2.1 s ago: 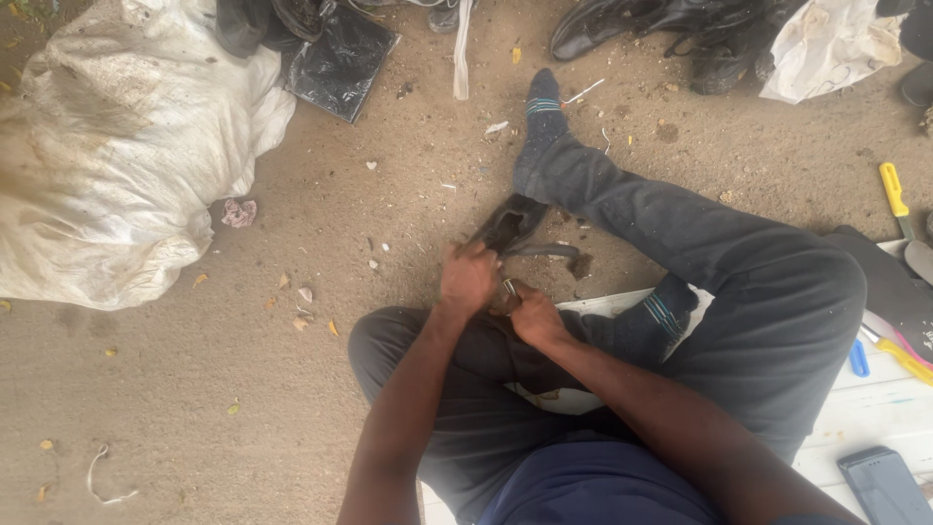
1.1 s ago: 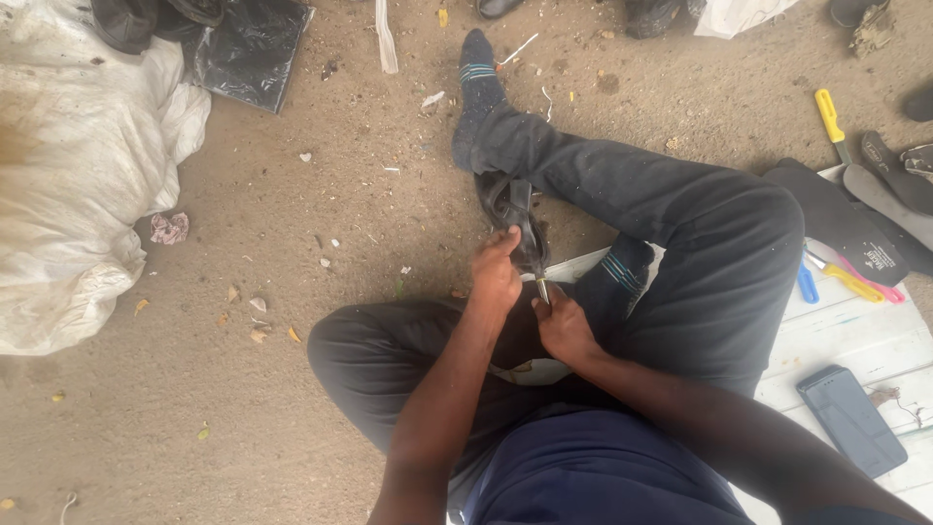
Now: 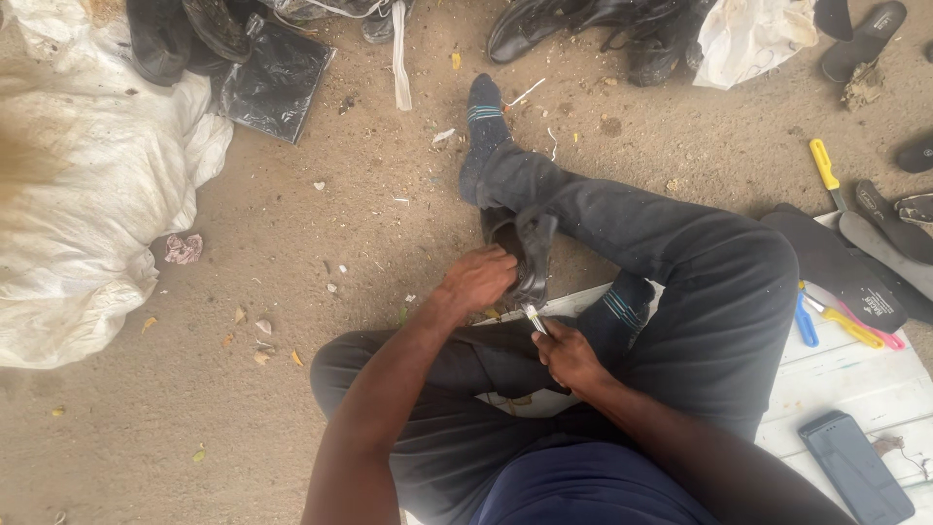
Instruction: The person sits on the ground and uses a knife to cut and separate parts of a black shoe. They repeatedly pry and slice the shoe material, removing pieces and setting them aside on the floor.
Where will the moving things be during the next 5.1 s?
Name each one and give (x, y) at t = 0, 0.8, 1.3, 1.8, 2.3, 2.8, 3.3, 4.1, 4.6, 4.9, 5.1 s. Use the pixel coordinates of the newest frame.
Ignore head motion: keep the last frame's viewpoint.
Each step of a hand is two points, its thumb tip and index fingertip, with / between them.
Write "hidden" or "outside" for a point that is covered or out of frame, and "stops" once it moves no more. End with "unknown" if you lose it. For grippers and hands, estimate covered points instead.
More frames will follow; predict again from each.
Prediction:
knife with steel blade: (535, 319) (524, 282) (511, 284) (505, 311) (509, 323) (491, 304) (482, 288) (497, 279) (496, 309) (495, 311) (500, 303)
black buckled shoe with stitched sole: (519, 255) (478, 256) (477, 257) (473, 258) (482, 256) (470, 249) (439, 232) (445, 215) (437, 209) (429, 215) (430, 215)
left hand: (502, 281)/(505, 283) (498, 249)/(490, 246) (494, 245)/(490, 243) (478, 238)/(478, 239) (478, 300)/(464, 285) (472, 290)/(460, 286) (458, 270)/(447, 269) (471, 242)/(465, 246) (460, 232)/(458, 240) (448, 223)/(445, 231) (449, 221)/(448, 229)
right hand: (536, 334)/(535, 341) (527, 291)/(534, 301) (516, 300)/(524, 293) (508, 328)/(516, 329) (513, 334)/(519, 337) (498, 308)/(500, 301) (489, 299)/(490, 290) (507, 293)/(514, 300) (499, 321)/(501, 322) (493, 318)/(496, 319) (500, 317)/(498, 322)

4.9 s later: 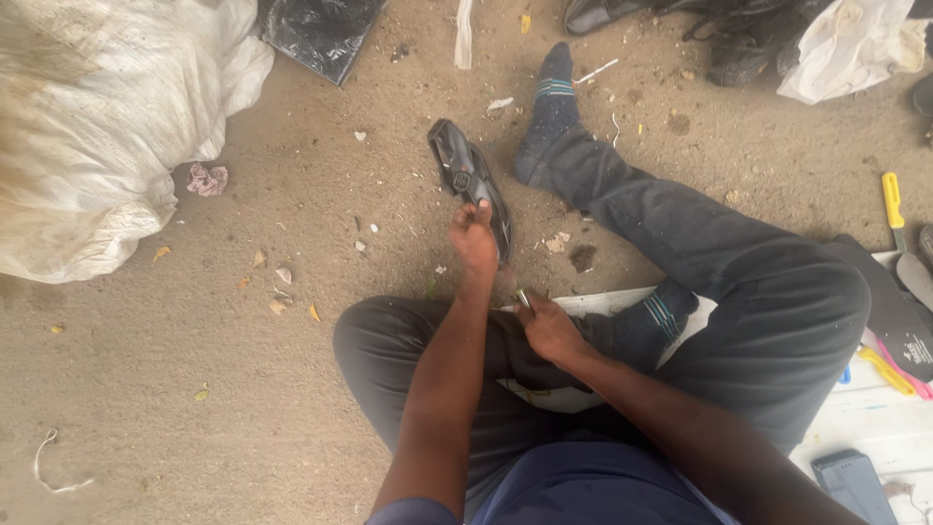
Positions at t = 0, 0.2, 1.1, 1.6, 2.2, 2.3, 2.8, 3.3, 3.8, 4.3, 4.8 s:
knife with steel blade: (520, 296) (526, 289) (566, 256) (537, 266) (502, 202) (503, 205) (493, 243) (500, 264) (557, 226) (539, 254) (541, 260)
black buckled shoe with stitched sole: (471, 187) (472, 187) (502, 202) (504, 201) (503, 191) (503, 194) (507, 198) (499, 199) (502, 186) (492, 205) (489, 200)
black leather shoe upper with strap: hidden hidden (460, 187) (465, 178) (469, 183) (470, 186) (464, 217) (443, 223) (473, 176) (465, 199) (466, 196)
left hand: (486, 198)/(482, 205) (488, 196)/(485, 204) (496, 215)/(466, 209) (498, 213)/(481, 210) (492, 212)/(483, 216) (489, 213)/(482, 217) (469, 234)/(464, 239) (438, 239)/(436, 250) (516, 221)/(488, 207) (507, 247)/(487, 233) (491, 236)/(476, 230)
right hand: (517, 303)/(519, 304) (525, 302)/(520, 307) (582, 283)/(582, 270) (541, 282)/(545, 269) (517, 217)/(511, 197) (519, 225)/(514, 208) (510, 259)/(505, 241) (526, 288)/(517, 268) (567, 254)/(570, 232) (550, 272)/(551, 254) (545, 276)/(545, 257)

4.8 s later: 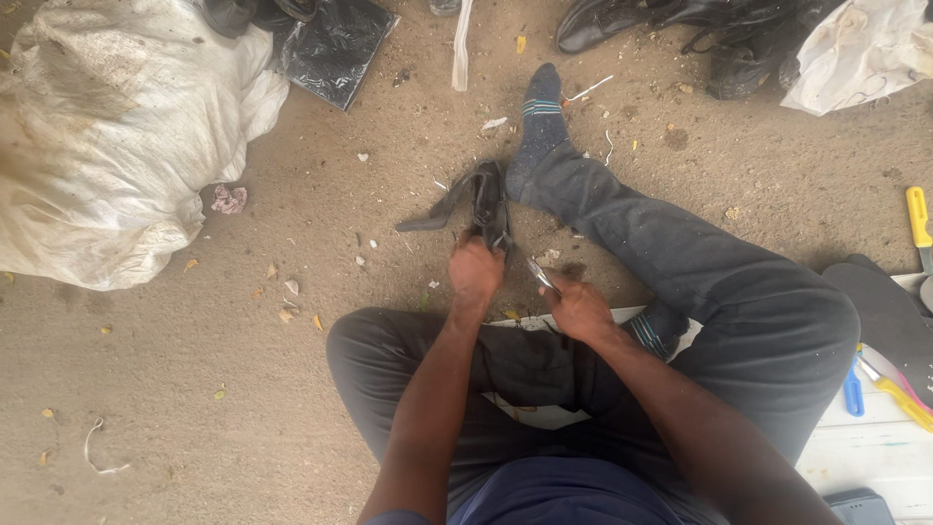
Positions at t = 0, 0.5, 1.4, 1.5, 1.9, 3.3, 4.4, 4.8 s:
knife with steel blade: (541, 276) (516, 273) (522, 250) (535, 239) (502, 272) (530, 274) (515, 258) (521, 245)
black buckled shoe with stitched sole: (490, 216) (485, 224) (476, 216) (455, 229) hidden hidden hidden hidden
black leather shoe upper with strap: (469, 211) (300, 234) hidden hidden hidden hidden hidden hidden
black lace-up shoe: (742, 67) (742, 67) (742, 67) (742, 67) (742, 67) (463, 203) (482, 187) (452, 204)
left hand: (493, 251)/(479, 244) (328, 237)/(295, 237) (461, 251)/(452, 256) (408, 242)/(416, 241) (181, 33)/(167, 33) (454, 256)/(452, 248) (492, 221)/(489, 216) (459, 235)/(459, 233)
right hand: (543, 291)/(546, 272) (532, 296)/(534, 279) (532, 275)/(534, 261) (540, 269)/(540, 259) (517, 300)/(520, 282) (540, 295)/(539, 279) (533, 289)/(538, 262) (539, 265)/(536, 240)

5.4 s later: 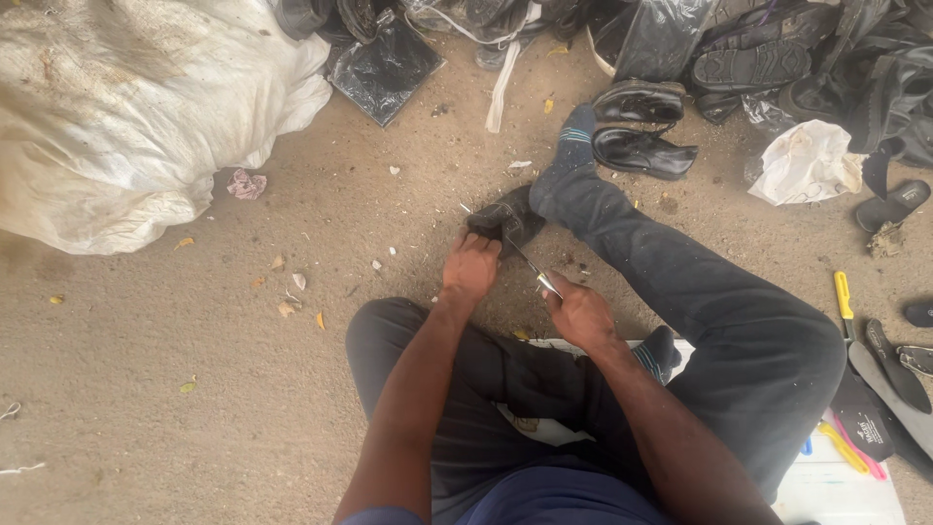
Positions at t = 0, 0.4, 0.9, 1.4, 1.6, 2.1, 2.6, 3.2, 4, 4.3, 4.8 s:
knife with steel blade: (538, 274) (518, 262) (512, 280) (502, 275) (506, 294) (501, 316) (544, 332) (561, 349) (560, 331) (552, 310) (551, 322)
black lace-up shoe: (503, 223) (508, 223) (505, 226) (505, 227) (504, 229) (509, 233) (538, 259) (559, 265) (560, 266) (493, 291) (500, 291)
left hand: (496, 264)/(495, 253) (495, 264)/(499, 261) (491, 269)/(490, 263) (485, 262)/(482, 251) (488, 265)/(484, 254) (496, 274)/(494, 267) (534, 292)/(531, 285) (561, 279)/(559, 273) (546, 300)/(551, 298) (546, 298)/(539, 291) (537, 272)/(532, 275)
right hand: (545, 290)/(548, 268) (526, 275)/(524, 257) (525, 298)/(526, 277) (508, 289)/(507, 278) (515, 307)/(514, 296) (503, 328)/(495, 322) (537, 350)/(533, 344) (555, 355)/(566, 339) (559, 348)/(557, 339) (556, 325)/(555, 320) (550, 332)/(550, 334)

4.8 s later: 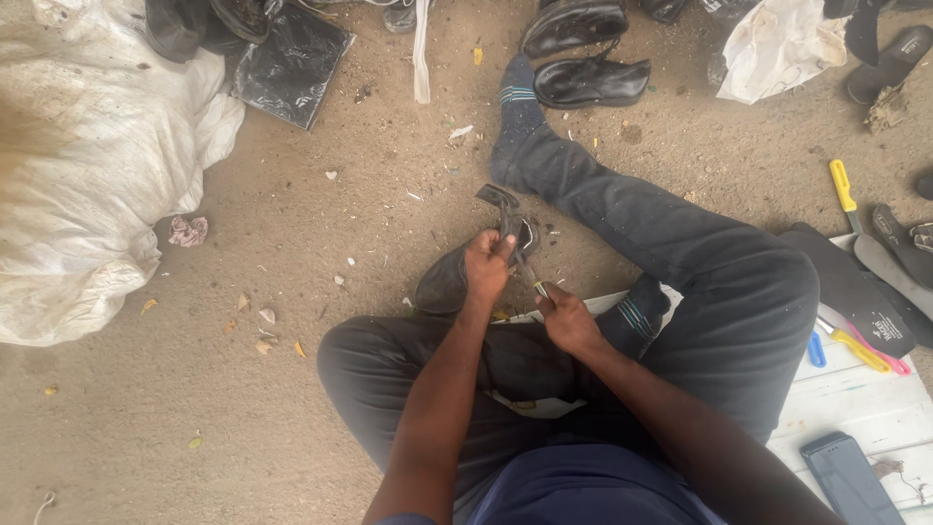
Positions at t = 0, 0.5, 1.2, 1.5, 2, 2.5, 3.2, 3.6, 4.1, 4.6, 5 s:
knife with steel blade: (535, 284) (517, 274) (517, 295) (517, 285) (514, 294) (506, 293) (520, 307) (513, 277) (497, 314) (503, 333) (499, 296)
black lace-up shoe: (474, 268) (482, 251) (483, 247) (480, 234) (480, 242) (481, 239) (468, 232) stops
black shoe upper with white edge: hidden hidden hidden hidden hidden hidden (431, 221) (443, 200) (440, 202) (425, 212) (436, 234)
left hand: (511, 236)/(507, 239) (477, 219)/(474, 224) (468, 210)/(466, 211) (504, 254)/(480, 224) (486, 235)/(480, 227) (477, 233)/(478, 229) (439, 227)/(449, 228) (482, 221)/(445, 216) (472, 220)/(454, 222) (450, 218)/(451, 231) (420, 221)/(426, 223)
right hand: (536, 296)/(538, 296) (524, 295)/(526, 292) (525, 316)/(527, 309) (525, 297)/(530, 295) (521, 310)/(527, 306) (510, 309)/(516, 305) (527, 320)/(532, 316) (518, 284)/(520, 290) (503, 328)/(509, 328) (497, 334)/(505, 323) (499, 309)/(504, 301)

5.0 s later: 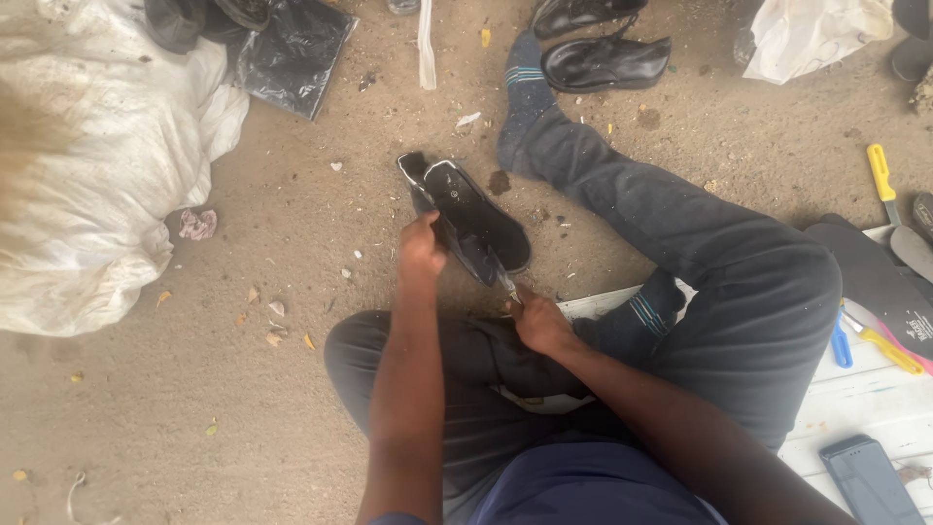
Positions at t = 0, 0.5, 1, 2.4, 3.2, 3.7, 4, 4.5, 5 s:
knife with steel blade: (509, 286) (516, 286) (527, 237) (486, 219) (507, 272) (507, 273) (532, 281) (510, 237) (505, 221)
black shoe upper with white edge: (445, 223) (439, 234) (463, 196) (454, 203) (449, 214) (451, 217) (457, 220) (446, 245) (442, 238)
left hand: (429, 209)/(435, 211) (446, 214)/(414, 191) (480, 195)/(477, 177) (467, 188)/(464, 182) (492, 201)/(466, 184) (493, 203)/(467, 193) (501, 203)/(475, 195) (458, 202)/(433, 205) (466, 225)/(417, 204)
right hand: (509, 300)/(514, 291) (515, 296)/(520, 282) (535, 265)/(533, 243) (495, 236)/(494, 211) (517, 282)/(512, 264) (520, 283)/(513, 270) (548, 293)/(536, 278) (514, 260)/(519, 232) (509, 245)/(512, 220)

